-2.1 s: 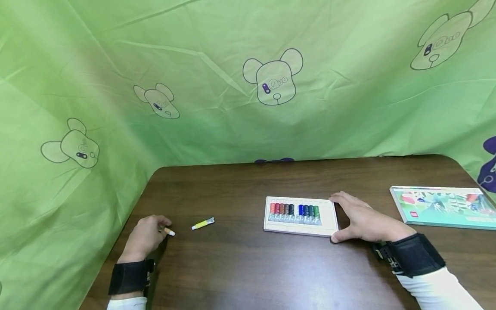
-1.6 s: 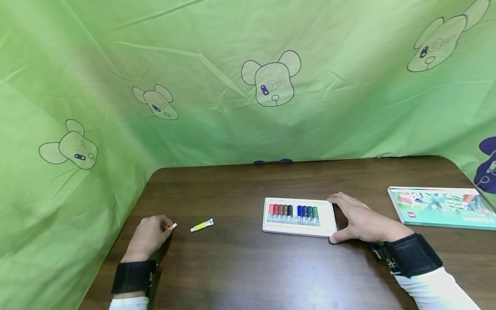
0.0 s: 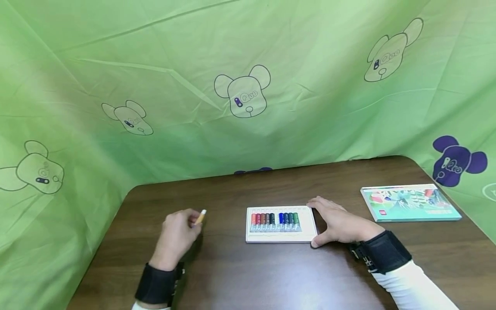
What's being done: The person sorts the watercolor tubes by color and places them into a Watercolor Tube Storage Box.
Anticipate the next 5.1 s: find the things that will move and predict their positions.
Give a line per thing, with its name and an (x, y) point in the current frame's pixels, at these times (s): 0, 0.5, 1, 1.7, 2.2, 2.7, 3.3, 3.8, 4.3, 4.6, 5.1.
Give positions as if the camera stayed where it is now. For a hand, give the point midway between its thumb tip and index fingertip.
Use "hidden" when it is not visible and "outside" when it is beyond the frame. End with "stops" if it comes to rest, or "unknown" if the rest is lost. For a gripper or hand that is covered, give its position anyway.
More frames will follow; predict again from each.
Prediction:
orange-ochre watercolor tube: (198, 220) (259, 217) hidden hidden hidden hidden hidden (302, 221) stops
left hand: (203, 223) (267, 216) (304, 218) (310, 221) (310, 223) (310, 226) (309, 226) (287, 215) (216, 222) (193, 243) (190, 240)

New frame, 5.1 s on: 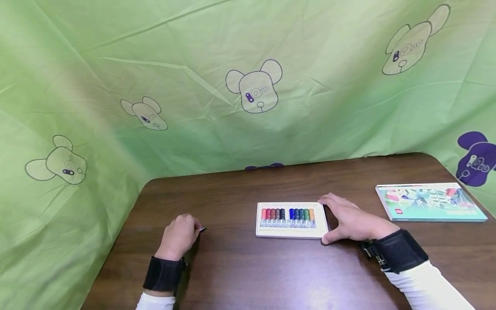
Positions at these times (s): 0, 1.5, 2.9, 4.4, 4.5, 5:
yellow watercolor tube: (198, 230) (193, 229) (220, 218) hidden (317, 214) (318, 216)
left hand: (202, 232) (195, 230) (223, 222) (323, 216) stops

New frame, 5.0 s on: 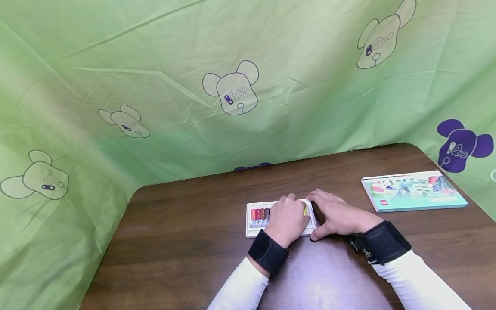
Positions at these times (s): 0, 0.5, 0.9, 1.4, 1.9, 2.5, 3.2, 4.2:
left hand: (311, 215) (311, 216) (312, 216) (313, 214) (314, 215) (307, 216) (256, 221) (256, 221)
right hand: (315, 219) (316, 220) (316, 219) (316, 219) (315, 219) (315, 219) (314, 219) (343, 201)

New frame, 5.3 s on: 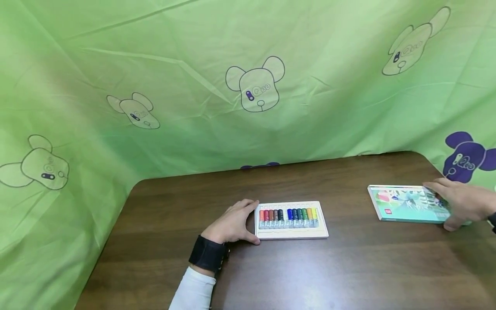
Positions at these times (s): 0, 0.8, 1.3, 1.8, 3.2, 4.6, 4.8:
white watercolor tube tray: (291, 220) (289, 222) (289, 222) (289, 223) (294, 228) stops
teal illustrated box sleeve: (418, 204) (383, 220) (365, 224) (362, 224) (358, 226) (325, 228) (324, 227)
left hand: (265, 222) (264, 227) (266, 229) stops
right hand: (443, 207) (407, 223) (388, 228) (384, 227) (378, 228) (370, 226) (365, 225)

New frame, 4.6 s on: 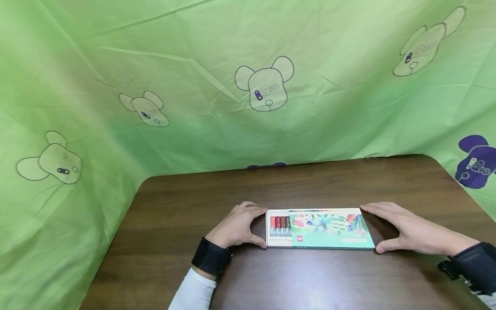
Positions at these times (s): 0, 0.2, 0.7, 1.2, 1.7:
white watercolor tube tray: (302, 228) (302, 228) (306, 228) (313, 229) hidden
teal illustrated box sleeve: (331, 228) (329, 228) (326, 227) (315, 229) (311, 228)
left hand: (273, 228) (272, 229) (277, 229) (283, 228) (281, 228)
right hand: (377, 228) (372, 227) (369, 228) (356, 229) (350, 228)

